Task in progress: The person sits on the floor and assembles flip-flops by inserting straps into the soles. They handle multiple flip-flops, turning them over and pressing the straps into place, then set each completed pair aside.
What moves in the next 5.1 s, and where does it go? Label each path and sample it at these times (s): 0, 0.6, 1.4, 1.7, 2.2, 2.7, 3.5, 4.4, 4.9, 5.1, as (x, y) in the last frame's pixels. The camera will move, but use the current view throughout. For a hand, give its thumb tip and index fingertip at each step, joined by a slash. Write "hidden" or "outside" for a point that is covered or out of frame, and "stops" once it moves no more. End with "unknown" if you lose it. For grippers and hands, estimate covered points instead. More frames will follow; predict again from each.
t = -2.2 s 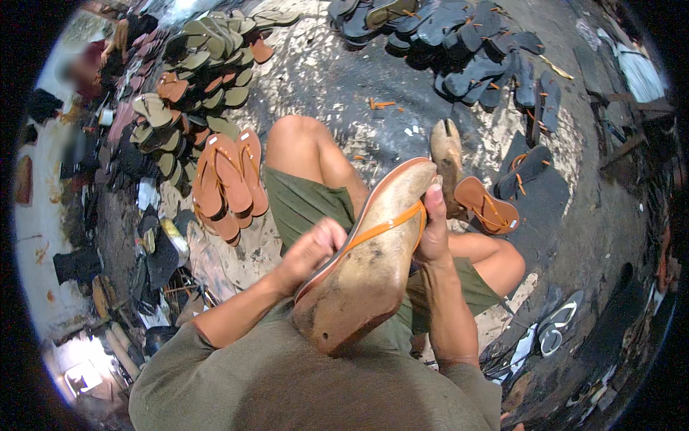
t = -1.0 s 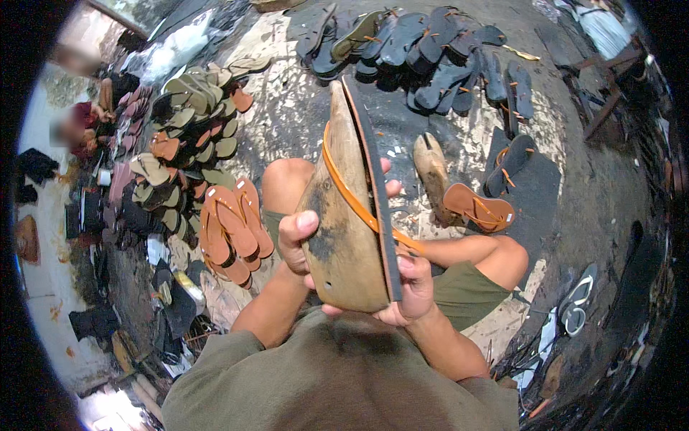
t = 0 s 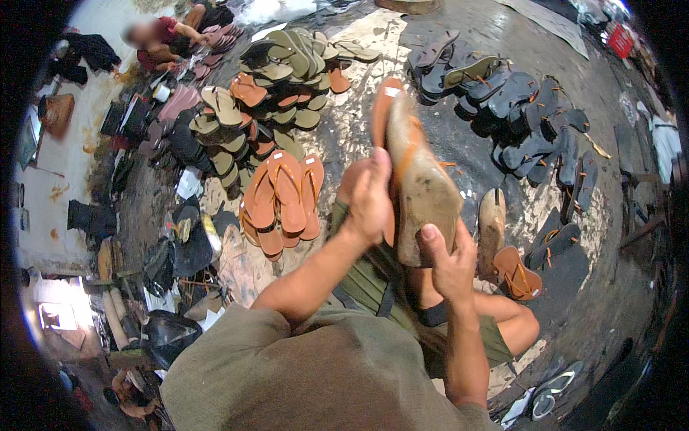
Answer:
tan flip-flop with orange strap and dark sole: (383, 151) (296, 191) (259, 200) stops
wooden shoe last: (422, 183) (477, 193) (477, 193) (477, 193) (477, 193) (460, 189) (457, 210) (492, 215) (486, 203) (484, 198)
tan flip-flop with orange strap and dark sole: (517, 274) (533, 296) (427, 289) (431, 286) (448, 257) (423, 182) (428, 178) (511, 198) (493, 185) (481, 186)
left hand: (374, 148)/(409, 149) (274, 149)/(275, 136) (440, 269)/(446, 251) (439, 276)/(434, 261) (445, 254)/(433, 191) (408, 201)/(414, 181) (398, 77)/(445, 75) (468, 241)/(434, 139) (453, 217)/(457, 173) (450, 235)/(447, 178)
right hand: (425, 229)/(438, 206) (502, 268)/(510, 254) (447, 258)/(457, 232) (447, 274)/(450, 254) (469, 245)/(470, 230) (458, 212)/(468, 200) (425, 270)/(467, 245) (519, 240)/(501, 220) (462, 261)/(483, 220) (467, 254)/(479, 220)

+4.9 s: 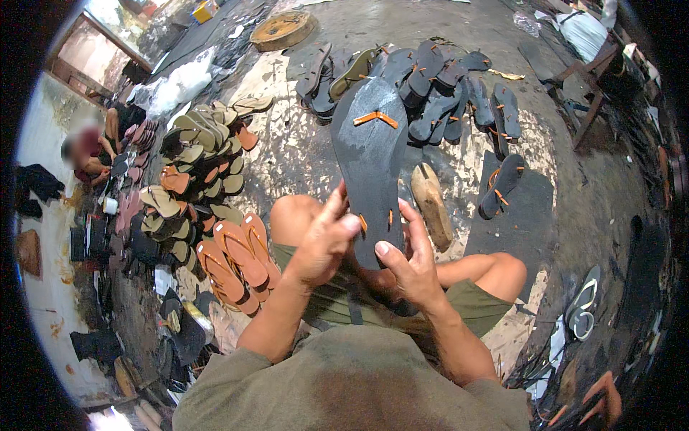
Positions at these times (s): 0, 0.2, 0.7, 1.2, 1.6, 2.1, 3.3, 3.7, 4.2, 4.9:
wooden shoe last: (334, 194) (329, 191) (319, 185) (350, 195) (380, 181) (380, 181) (382, 197) (361, 232) (359, 209) (347, 203)
tan flip-flop with orange strap and dark sole: (370, 170) (366, 177) (301, 187) (200, 257) (217, 257) stops
tan flip-flop with orange strap and dark sole: (501, 186) (501, 186) (501, 186) (501, 186) (502, 178) (368, 249) (318, 200) (333, 164) (320, 168) (325, 190)
left hand: (347, 216)/(348, 176) (363, 230)/(344, 185) (301, 195)/(311, 166) (182, 258)/(177, 253) (230, 200)/(228, 187) (365, 225)/(370, 200) (324, 218)/(325, 198) (327, 206)/(327, 183) (336, 228)/(329, 196) (375, 224)/(313, 175)
right hand: (380, 248)/(390, 203) (382, 240)/(389, 205) (358, 244)/(394, 189) (380, 217)/(385, 204) (482, 190)/(515, 190) (384, 244)/(407, 208) (389, 217)/(399, 200) (378, 275)/(390, 244) (364, 274)/(388, 235) (343, 273)/(378, 232)

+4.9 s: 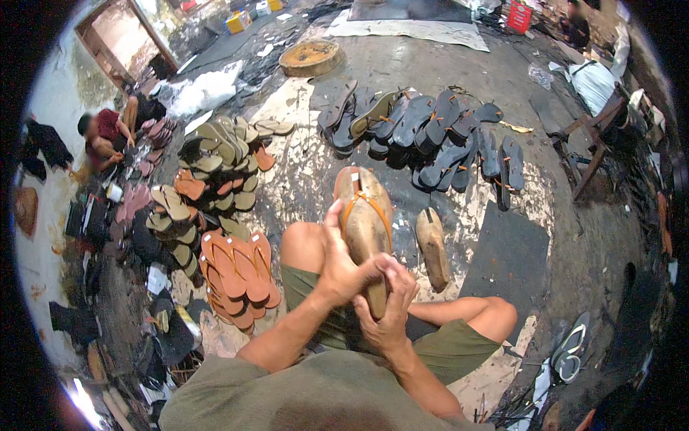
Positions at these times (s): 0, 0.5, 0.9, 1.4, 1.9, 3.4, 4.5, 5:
wooden shoe last: (366, 235) (387, 286) (377, 333) (373, 328) (335, 256) (357, 217) (396, 216) (396, 216)
tan flip-flop with orange strap and dark sole: (350, 221) (390, 256) (370, 305) (365, 308) (384, 239) (323, 180) (231, 262) (231, 262)
tan flip-flop with orange strap and dark sole: hidden hidden hidden hidden hidden hidden (381, 228) (373, 320)
left hand: (387, 257)/(335, 204) (411, 332)/(382, 258) (343, 315)/(368, 331) (342, 312)/(337, 277) (313, 258)/(350, 211) (310, 193)/(318, 187) (370, 202)/(368, 181) (376, 305)/(374, 290)
right hand: (349, 298)/(388, 265) (448, 238)/(430, 223) (436, 263)/(406, 257) (412, 252)/(388, 256) (399, 292)/(329, 292) (357, 247)/(366, 228) (381, 290)/(383, 275) (384, 301)/(385, 279)

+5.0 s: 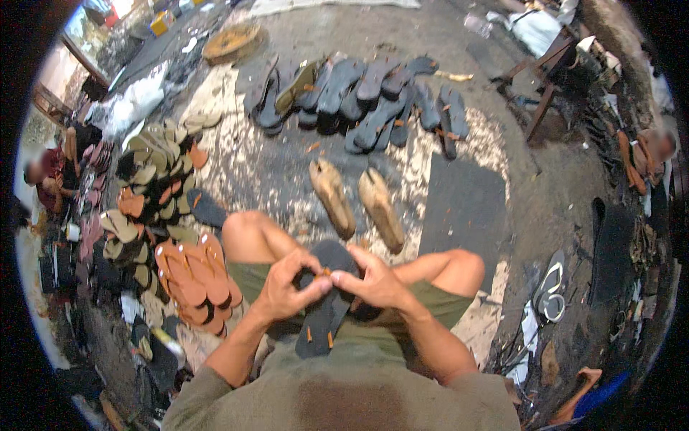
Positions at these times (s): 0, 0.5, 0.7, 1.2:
wooden shoe last: (381, 210) (381, 210) (379, 205) (322, 242)
tan flip-flop with orange strap and dark sole: (326, 300) (335, 240) (312, 237) (285, 182)
left hand: (325, 284)/(319, 269) (342, 293)/(322, 237) (309, 260)/(309, 233) (285, 223)/(280, 194)
right hand: (332, 277)/(329, 255) (354, 222)/(350, 213) (385, 229)/(404, 206) (343, 284)/(354, 251)

